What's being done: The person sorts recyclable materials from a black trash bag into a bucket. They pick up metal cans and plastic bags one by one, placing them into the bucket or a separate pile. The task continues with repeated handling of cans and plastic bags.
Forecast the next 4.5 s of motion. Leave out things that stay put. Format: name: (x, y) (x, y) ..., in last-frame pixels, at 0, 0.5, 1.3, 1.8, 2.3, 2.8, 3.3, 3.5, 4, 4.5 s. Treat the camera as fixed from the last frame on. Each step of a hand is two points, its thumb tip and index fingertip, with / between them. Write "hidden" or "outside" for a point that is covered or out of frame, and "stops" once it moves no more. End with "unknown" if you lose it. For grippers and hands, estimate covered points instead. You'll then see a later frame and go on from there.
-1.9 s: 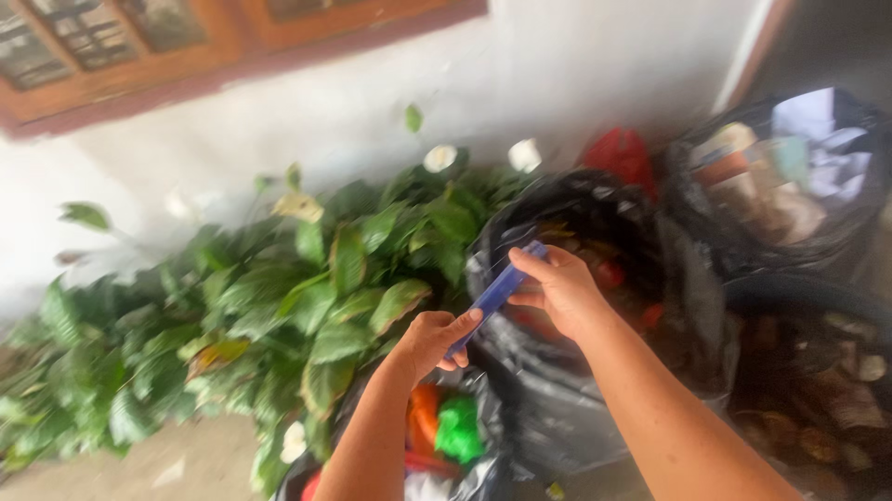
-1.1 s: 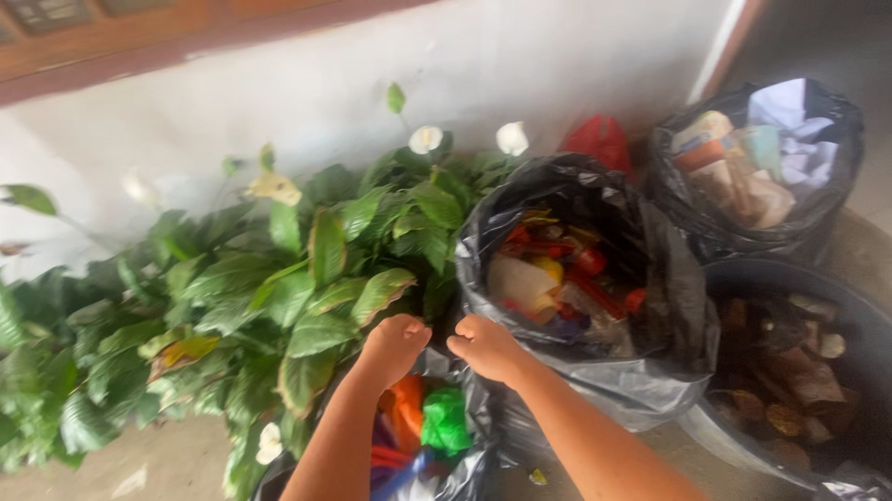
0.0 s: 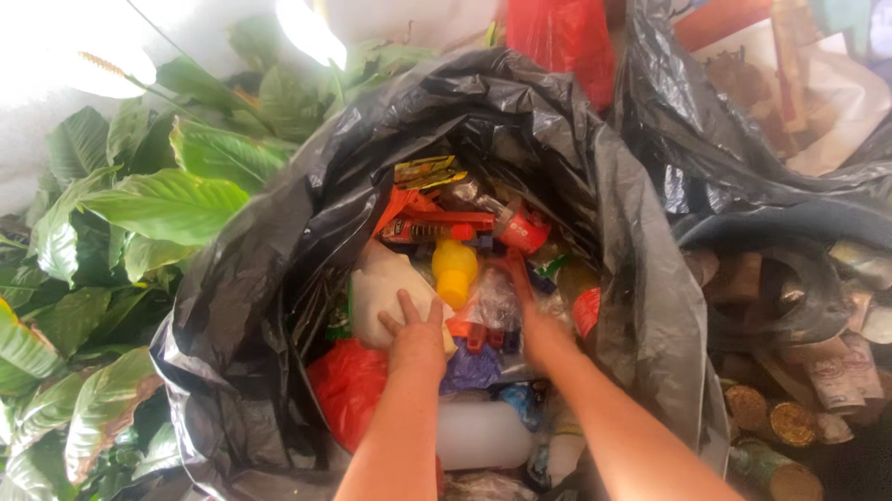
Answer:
red plastic strip: (521, 285) (457, 303) outside hidden hidden hidden hidden hidden hidden outside
red plastic strip: hidden hidden hidden hidden hidden hidden hidden hidden (422, 353) outside
cream plastic container: (390, 295) (389, 306) (385, 331) stops
left hand: (437, 355)/(439, 297) (421, 253)/(391, 242) outside outside (401, 355)/(392, 347) (475, 353)/(476, 344) (473, 344)/(470, 319) (491, 360)/(463, 308) (375, 277)/(383, 294) (82, 427)/(90, 453)
right hand: (536, 339)/(528, 286) (505, 304)/(490, 325) outside outside (422, 483)/(473, 477) (542, 357)/(534, 342) (518, 376)/(516, 357) (515, 374)/(516, 354) (456, 397)/(473, 388) outside

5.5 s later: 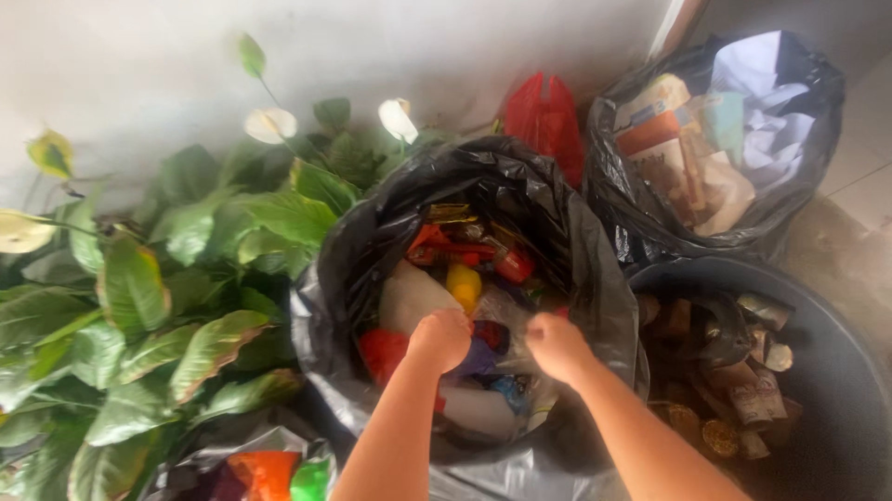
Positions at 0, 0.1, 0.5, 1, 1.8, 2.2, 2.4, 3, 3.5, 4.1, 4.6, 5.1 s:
red plastic strip: hidden hidden hidden (490, 342) (274, 390) outside outside hidden hidden hidden hidden outside
blue plastic strip: hidden hidden hidden hidden hidden hidden hidden hidden hidden (503, 354) (474, 310) (319, 402)
left hand: (462, 332)/(460, 333) (465, 331)/(466, 330) (445, 342)/(449, 332) (455, 344)/(449, 332) (290, 274)/(283, 292) (187, 423)/(175, 432) (185, 426)/(180, 431) (404, 339)/(406, 347) (453, 350)/(448, 337) (452, 351)/(449, 338) (437, 298)/(412, 312) (237, 385)/(212, 392)
right hand: (532, 339)/(531, 328) (521, 356)/(512, 345) (496, 363)/(472, 335) (495, 376)/(488, 365) (380, 368)/(387, 353) (270, 450)/(281, 442) (254, 461)/(267, 431) (509, 338)/(511, 335) (502, 372)/(491, 354) (499, 370)/(499, 363) (512, 305)/(506, 308) (372, 348)/(372, 359)

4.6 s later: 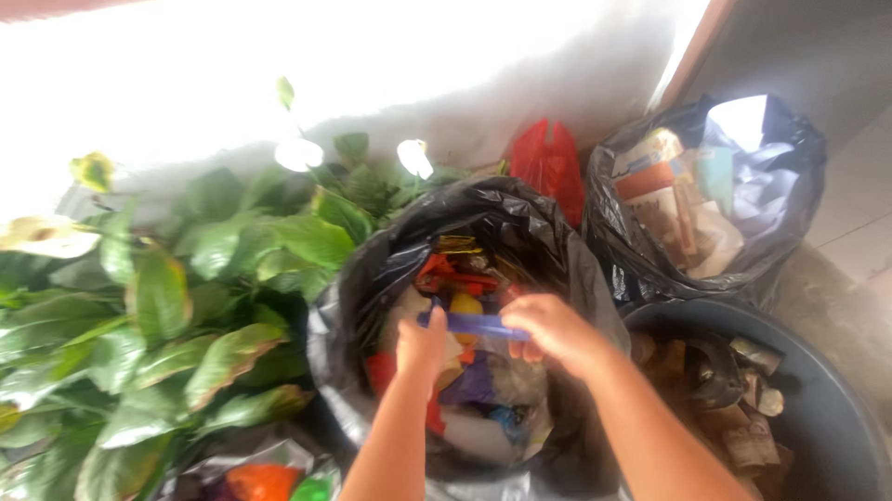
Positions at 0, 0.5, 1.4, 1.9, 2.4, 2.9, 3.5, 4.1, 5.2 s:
blue plastic strip: (474, 324) (321, 401) hidden hidden hidden hidden hidden hidden hidden
blue plastic strip: hidden hidden hidden (520, 324) (525, 322) (476, 295) (258, 500) hidden hidden
red plastic strip: (464, 280) (464, 280) (464, 280) (464, 280) (464, 280) (464, 280) (464, 280) (464, 280) (495, 303)
cream plastic container: (425, 313) (425, 313) (425, 313) (441, 330) (438, 320) (444, 331) (444, 331) (444, 331) (449, 322)
left hand: (440, 312)/(417, 325) (249, 380)/(226, 386) (480, 332)/(466, 312) (470, 370)/(458, 352) (481, 346)/(472, 347) (436, 261)/(431, 264) (262, 411)/(261, 420) (433, 335)/(428, 331) (475, 356)/(462, 337)
right hand: (508, 319)/(503, 323) (373, 352)/(372, 362) (533, 334)/(542, 323) (535, 350)/(534, 334) (537, 349)/(541, 344) (520, 295)/(512, 285) (293, 428)/(317, 394) (504, 335)/(510, 327) (522, 326)/(517, 316)

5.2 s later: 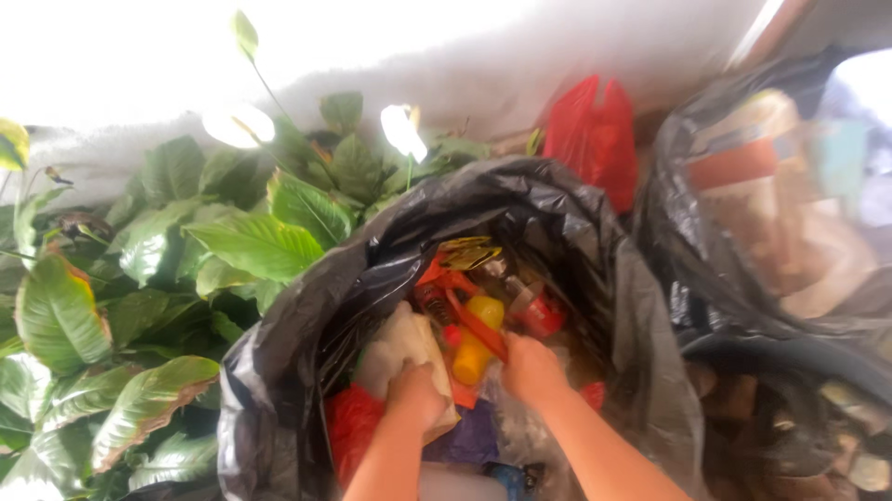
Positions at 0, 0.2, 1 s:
red plastic strip: (478, 327) (487, 365) outside
cream plastic container: (406, 359) (384, 352) (349, 392)
left hand: (446, 399)/(432, 369) (454, 404)/(432, 361) (113, 421)/(130, 418)
right hand: (512, 361)/(507, 345) (537, 361)/(529, 353) outside

